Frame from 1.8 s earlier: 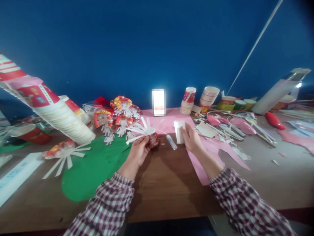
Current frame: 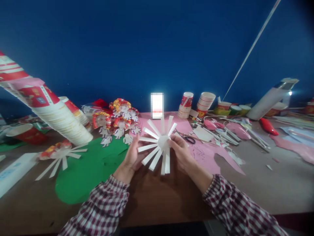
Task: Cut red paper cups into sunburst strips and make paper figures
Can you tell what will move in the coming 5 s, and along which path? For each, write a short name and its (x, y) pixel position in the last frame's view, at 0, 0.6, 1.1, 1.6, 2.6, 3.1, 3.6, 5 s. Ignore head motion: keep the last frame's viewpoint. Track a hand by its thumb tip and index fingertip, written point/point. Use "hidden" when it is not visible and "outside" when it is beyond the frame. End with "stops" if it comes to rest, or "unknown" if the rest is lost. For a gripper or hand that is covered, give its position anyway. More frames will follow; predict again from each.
left hand: (143, 135)/(151, 137) (150, 140)/(153, 139) (153, 142)/(156, 141) (148, 139)/(155, 136) (152, 138)/(156, 140) (158, 145)/(157, 145) (155, 146)/(158, 141) (151, 149)/(159, 145)
right hand: (167, 139)/(168, 140) (166, 141)/(167, 141) (167, 139)/(166, 139) (167, 140)/(168, 137) (166, 140)/(168, 138) (168, 138)/(170, 136) (172, 135)/(174, 137) (162, 144)/(162, 141)

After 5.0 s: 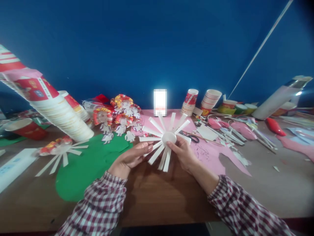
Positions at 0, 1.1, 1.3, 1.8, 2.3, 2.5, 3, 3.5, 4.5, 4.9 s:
paper cup cut into sunburst strips: (168, 139) (164, 138) (164, 138) (163, 138) (162, 138) (162, 138) stops
left hand: (156, 147)/(163, 143) (162, 144)/(161, 145) stops
right hand: (167, 142)/(166, 139) (166, 143)/(166, 138) (164, 145)/(166, 138) (163, 148)/(164, 139) (164, 149)/(164, 144) (164, 148)/(164, 146) (164, 147)/(164, 147) (163, 145)/(166, 150) (165, 147)/(163, 147) (164, 146)/(164, 148)

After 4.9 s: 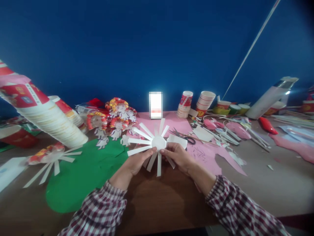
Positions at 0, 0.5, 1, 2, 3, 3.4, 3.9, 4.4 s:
paper cup cut into sunburst strips: (158, 144) (162, 147) (161, 147) (159, 147) (154, 143) (142, 135) (137, 133) (133, 131)
black-handled scissors: (185, 137) (185, 137) (185, 137) (185, 137) (185, 137) (184, 137) (180, 141) (176, 143)
left hand: (155, 148)/(157, 146) (161, 152)/(162, 149) (160, 150)/(161, 148) (159, 148)/(159, 148) (151, 144)/(149, 140) (143, 136)/(139, 132) (137, 135)/(136, 133) (132, 134)/(132, 133)
right hand: (160, 150)/(160, 151) (166, 141)/(166, 147) (167, 140)/(166, 146) (164, 143)/(166, 146) (167, 140)/(165, 140) (189, 139)/(187, 140) (182, 141)/(175, 136) (178, 143)/(174, 138)

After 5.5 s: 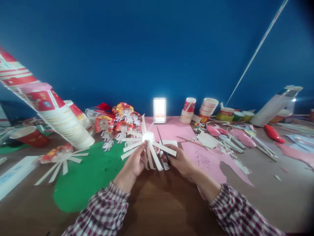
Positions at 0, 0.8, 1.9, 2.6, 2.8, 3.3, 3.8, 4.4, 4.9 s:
paper cup cut into sunburst strips: (148, 138) (151, 140) (150, 140) (152, 141) (152, 142) (151, 141) (153, 142) stops
black-handled scissors: (164, 152) (163, 159) (163, 158) (164, 158) (164, 158) (164, 157) (166, 157) stops
left hand: (148, 142)/(151, 144) (150, 143)/(157, 147) (151, 143)/(157, 149) (154, 144)/(157, 147) (155, 144)/(158, 148) (154, 145)/(155, 147) (155, 145)/(158, 147) stops
right hand: (161, 157)/(160, 149) (159, 162)/(154, 157) (158, 160)/(156, 158) (160, 159)/(158, 160) (160, 158)/(158, 160) (160, 157)/(159, 161) (161, 158)/(160, 160) (161, 157)/(163, 161) (162, 157)/(164, 161)

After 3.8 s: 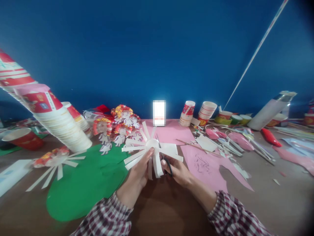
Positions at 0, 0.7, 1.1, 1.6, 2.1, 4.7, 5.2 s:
paper cup cut into sunburst strips: (153, 146) (151, 145) (153, 146) (152, 147) (152, 146) (146, 143) (142, 145)
left hand: (154, 149)/(157, 151) (152, 148)/(157, 153) (154, 150)/(157, 153) (153, 150)/(155, 151) (153, 150)/(157, 153) (148, 145)/(151, 149) (145, 149)/(147, 147)
right hand: (161, 162)/(159, 164) (161, 162)/(163, 166) (162, 161)/(164, 165) (163, 162)/(166, 167) (167, 160)/(160, 163) (155, 170)/(154, 168) (169, 158)/(169, 156)

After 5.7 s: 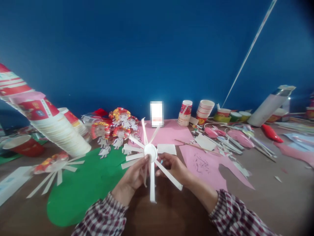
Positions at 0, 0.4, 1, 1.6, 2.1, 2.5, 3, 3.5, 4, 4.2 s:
paper cup cut into sunburst strips: (150, 153) (135, 152) (147, 155) (143, 149) (159, 166) (164, 156) (160, 160) (158, 163) (155, 147) (152, 143)
black-handled scissors: (162, 163) (154, 172) (163, 169) (177, 145) (172, 151) (178, 148) (174, 152) (172, 152) (186, 139) (190, 135)
left hand: (152, 156)/(157, 157) (137, 158)/(139, 157) (147, 158)/(156, 156) (145, 153)/(145, 149) (149, 167)/(157, 167) (136, 158)/(138, 152) (154, 167)/(154, 160) (157, 169)/(158, 162) (157, 151)/(155, 148) (154, 147)/(152, 143)
right hand: (154, 177)/(158, 165) (162, 156)/(159, 154) (160, 177)/(156, 175) (177, 144)/(174, 137) (169, 160)/(164, 156) (170, 157)/(169, 149) (165, 163)/(164, 154) (164, 163)/(163, 152) (188, 136)/(177, 135) (189, 136)/(182, 129)

